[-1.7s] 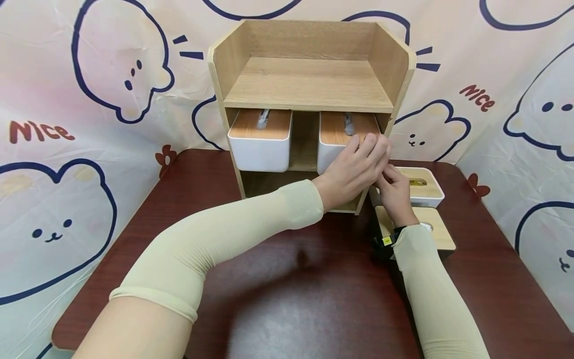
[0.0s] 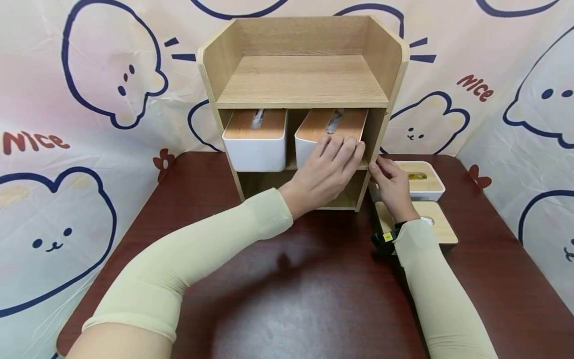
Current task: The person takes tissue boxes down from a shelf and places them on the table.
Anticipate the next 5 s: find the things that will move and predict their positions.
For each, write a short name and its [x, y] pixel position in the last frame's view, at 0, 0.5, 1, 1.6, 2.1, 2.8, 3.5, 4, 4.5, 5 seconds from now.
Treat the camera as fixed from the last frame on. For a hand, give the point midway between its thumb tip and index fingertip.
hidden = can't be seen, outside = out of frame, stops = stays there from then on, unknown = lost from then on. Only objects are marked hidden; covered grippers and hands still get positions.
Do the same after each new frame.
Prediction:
left hand: [349, 152] [343, 154] [338, 155] [333, 160] [346, 153] [351, 137] [349, 135] [350, 135] [352, 139] [346, 144]

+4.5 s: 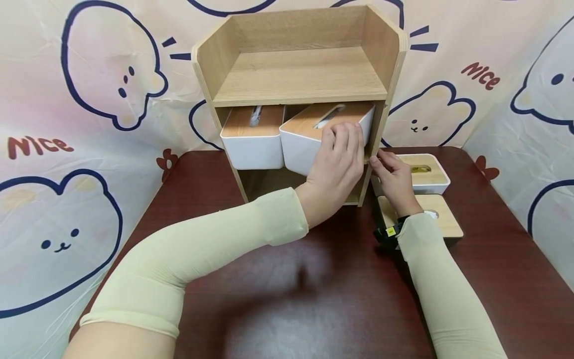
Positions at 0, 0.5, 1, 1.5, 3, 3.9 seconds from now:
white tissue box with wooden lid: [325, 137] [326, 137] [325, 138] [334, 142] [332, 156] [328, 172]
left hand: [349, 134] [343, 140] [337, 147] [332, 158] [306, 168] [301, 187]

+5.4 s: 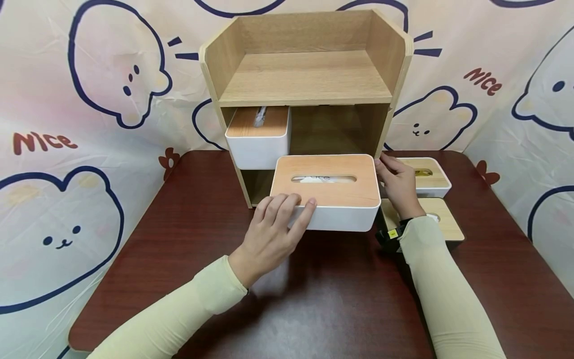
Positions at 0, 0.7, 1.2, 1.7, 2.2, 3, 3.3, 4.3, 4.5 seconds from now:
white tissue box with wooden lid: [325, 191] [324, 205] [322, 209] [320, 214] [320, 217] [324, 223] [325, 226] stops
left hand: [299, 209] [299, 220] [298, 226] [296, 231] [296, 235] [300, 238] stops

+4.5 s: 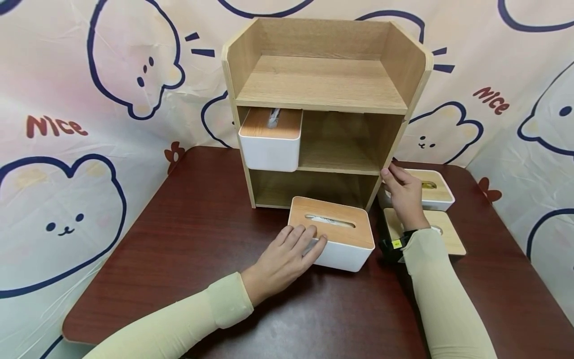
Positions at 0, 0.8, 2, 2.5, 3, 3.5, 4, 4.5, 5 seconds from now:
left hand: [307, 245] [305, 243] [306, 249] [305, 250] [306, 255] [310, 257] [313, 259] [311, 258] [315, 262]

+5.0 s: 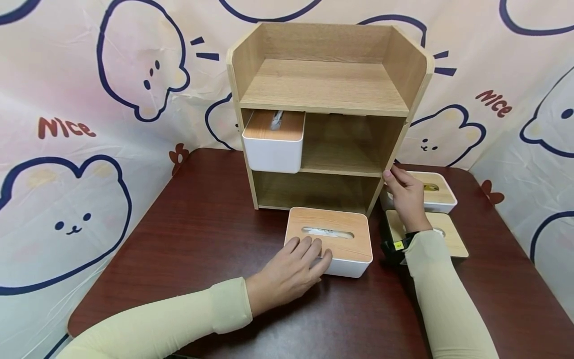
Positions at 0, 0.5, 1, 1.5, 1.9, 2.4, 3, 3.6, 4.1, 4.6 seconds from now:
left hand: [317, 263] [323, 261] [322, 231] [311, 190] [313, 161] [309, 147] [299, 138] stops

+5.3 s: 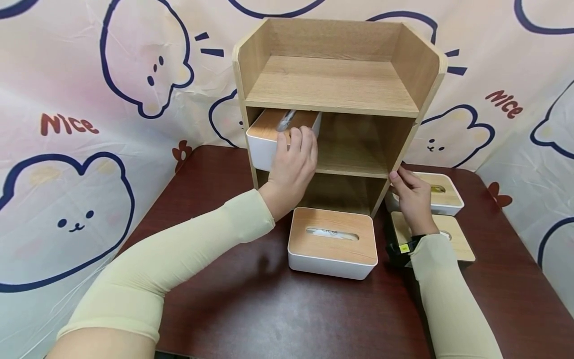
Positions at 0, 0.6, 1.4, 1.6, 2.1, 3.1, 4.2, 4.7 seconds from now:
white tissue box with wooden lid: [283, 140] [284, 140] [292, 140] [297, 139] [300, 140] [309, 142] [310, 147] [303, 152]
left hand: [303, 141] [301, 143] [301, 148] [299, 148] [297, 148] [287, 154] [277, 159] [268, 167]

